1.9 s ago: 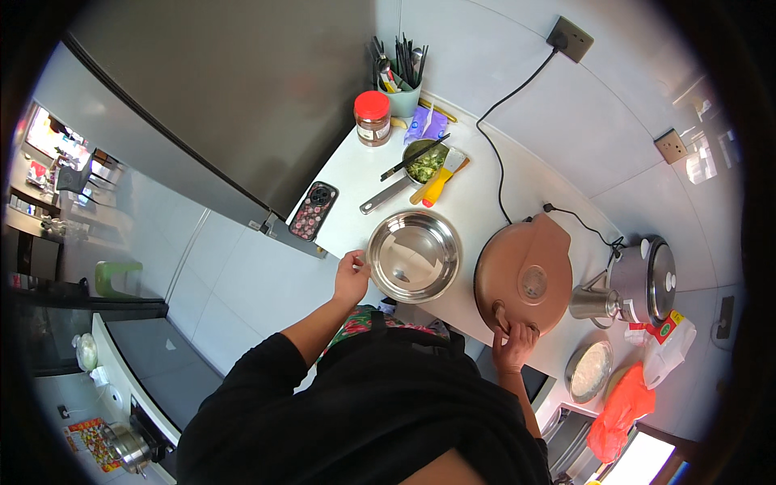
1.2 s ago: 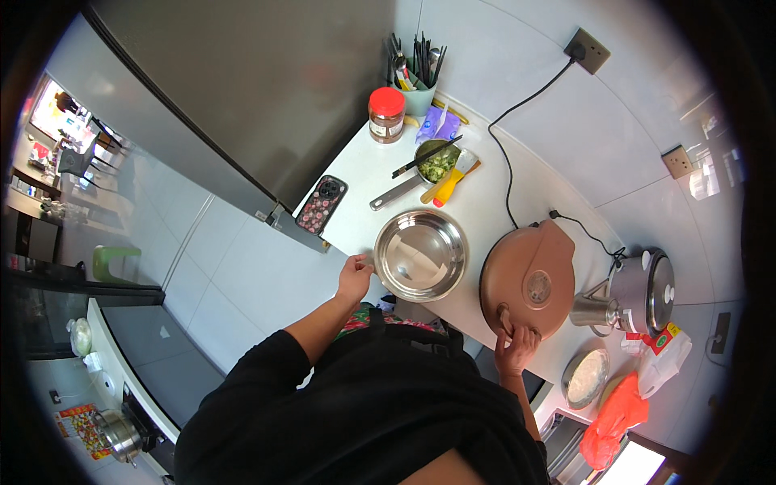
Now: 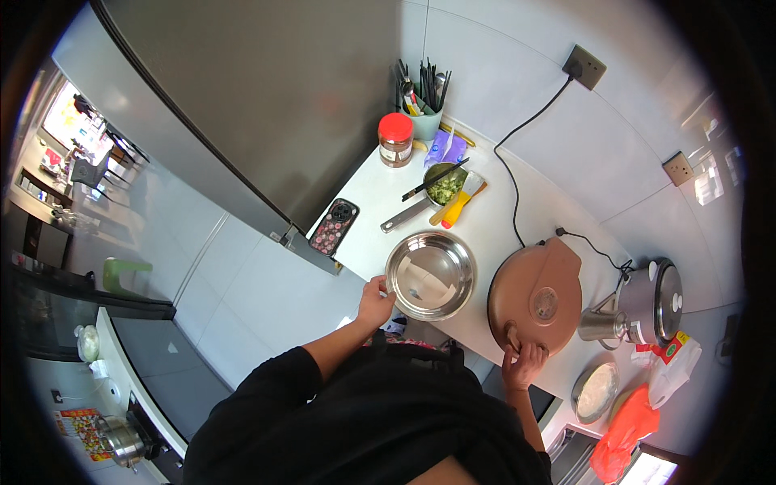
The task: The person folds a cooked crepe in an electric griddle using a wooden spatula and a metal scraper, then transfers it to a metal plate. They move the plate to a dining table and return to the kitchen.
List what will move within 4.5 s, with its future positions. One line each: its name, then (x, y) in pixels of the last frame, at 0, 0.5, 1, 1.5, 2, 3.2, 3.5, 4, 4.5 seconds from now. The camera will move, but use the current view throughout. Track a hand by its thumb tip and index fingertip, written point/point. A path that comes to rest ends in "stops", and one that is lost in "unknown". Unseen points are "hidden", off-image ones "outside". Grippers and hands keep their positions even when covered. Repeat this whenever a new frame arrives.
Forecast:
left hand: (394, 294)/(385, 279) (350, 268)/(337, 253) (429, 326)/(414, 332) outside (425, 484)/outside (339, 353)/(331, 358) (355, 350)/(347, 352) (366, 360)/(367, 366) (380, 346)/(378, 349)

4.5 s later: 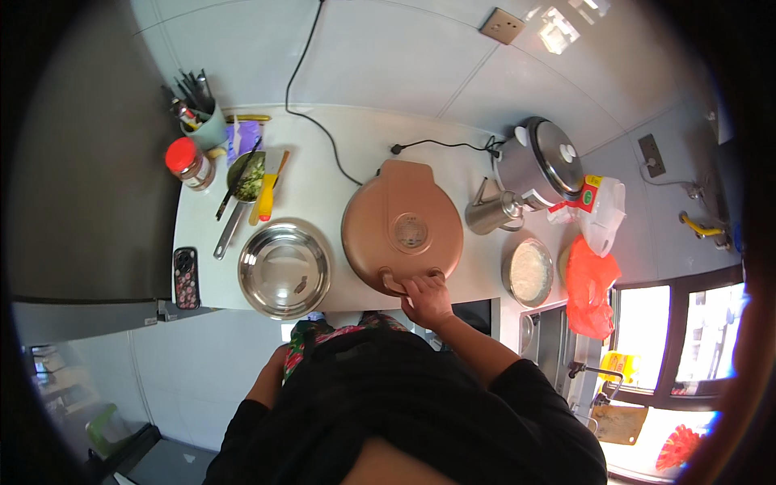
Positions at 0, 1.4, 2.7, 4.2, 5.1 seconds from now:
left hand: (303, 347)/(305, 350) (297, 353)/(296, 357) (296, 351)/(293, 356) stops

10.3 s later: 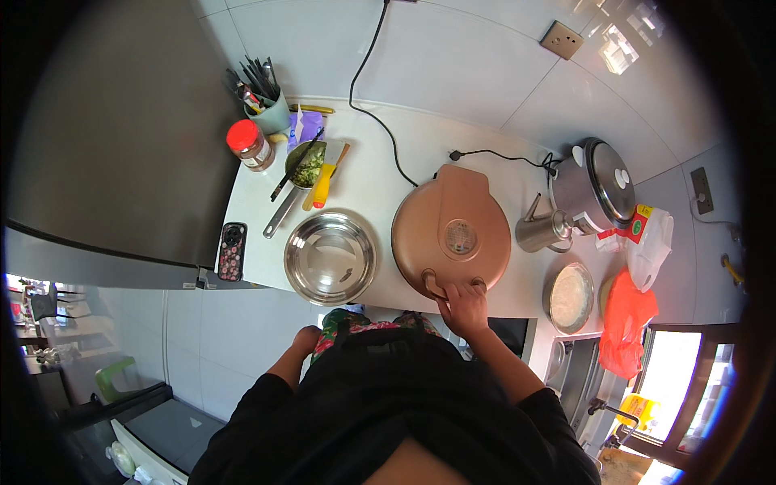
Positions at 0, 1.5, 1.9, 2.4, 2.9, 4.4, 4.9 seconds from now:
left hand: (323, 336)/(321, 338) (327, 334)/(325, 338) (326, 339)/(322, 340) (324, 340)/(320, 342) (323, 338)/(319, 339) (321, 362)/(318, 364) (321, 377)/(318, 380)
right hand: (440, 300)/(447, 293) (444, 299)/(450, 291) (446, 300)/(450, 293) (448, 299)/(450, 291) (471, 275)/(475, 259) (409, 44)/(424, 36) outside

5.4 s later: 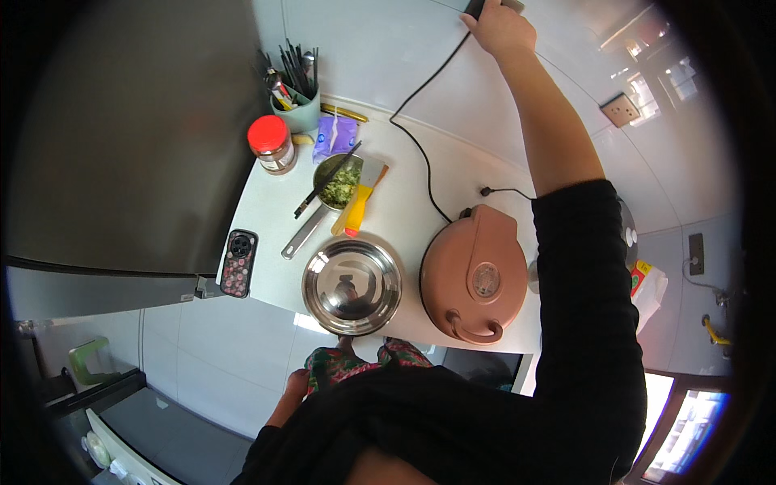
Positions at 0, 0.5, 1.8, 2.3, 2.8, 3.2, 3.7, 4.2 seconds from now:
copper electric griddle lid: (474, 276) (473, 273) (531, 175) stops
yellow-handled metal scraper: (361, 196) (361, 196) (362, 187) (486, 317) (474, 301) (494, 298) (395, 281) (421, 296)
folded crepe: hidden hidden (481, 270) (481, 270) (486, 272) (494, 265) (371, 262) (363, 281)
left hand: (311, 372)/(310, 375) (307, 371)/(302, 372) (354, 215)/(344, 197) (451, 333)/(454, 318) (471, 262)/(477, 256) (474, 266)/(482, 250) (357, 272)/(349, 256) (336, 283)/(329, 269)
right hand: (469, 19)/(495, 6) (461, 346)/(468, 333) (547, 210)/(543, 199) (473, 324)/(460, 321) (472, 307)/(458, 311) (495, 306)/(481, 309) (404, 286)/(399, 297) (425, 307)/(432, 317)

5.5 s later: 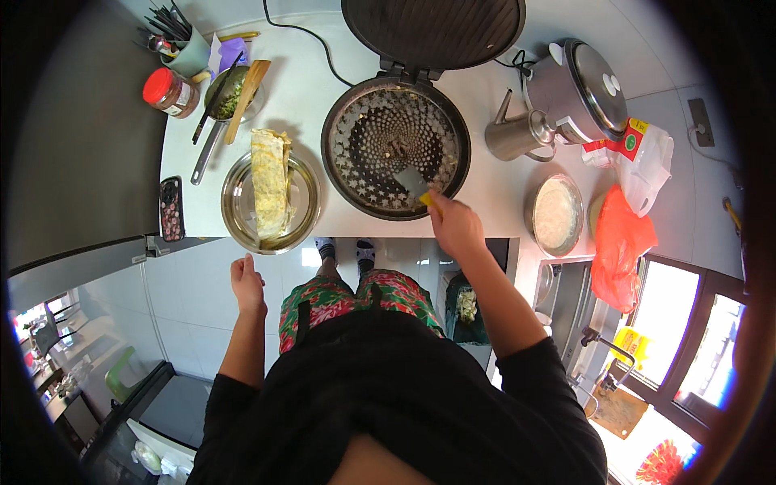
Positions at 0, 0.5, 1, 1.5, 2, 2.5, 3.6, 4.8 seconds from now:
yellow-handled metal scraper: (423, 195) (407, 167) (419, 200) (415, 196) (399, 123) (400, 122) (470, 328) (414, 193)
folded crepe: (270, 183) (270, 183) (270, 183) (270, 183) (270, 183) (270, 183) (270, 183) (286, 176)
round metal plate: (270, 202) (270, 202) (270, 202) (270, 202) (270, 202) (270, 202) (270, 202) (286, 194)
left hand: (247, 254)/(252, 261) (295, 256)/(299, 259) (275, 262)/(281, 265) (262, 266)/(268, 268) (260, 267)/(266, 269) (258, 266)/(263, 268) (322, 273)/(322, 275) (262, 223)/(264, 223)
right hand: (429, 202)/(429, 186) (415, 188)/(418, 170) (425, 213)/(428, 192) (421, 209)/(423, 190) (403, 140)/(407, 126) (400, 142)/(410, 121) (465, 337)/(470, 329) (408, 216)/(406, 224)

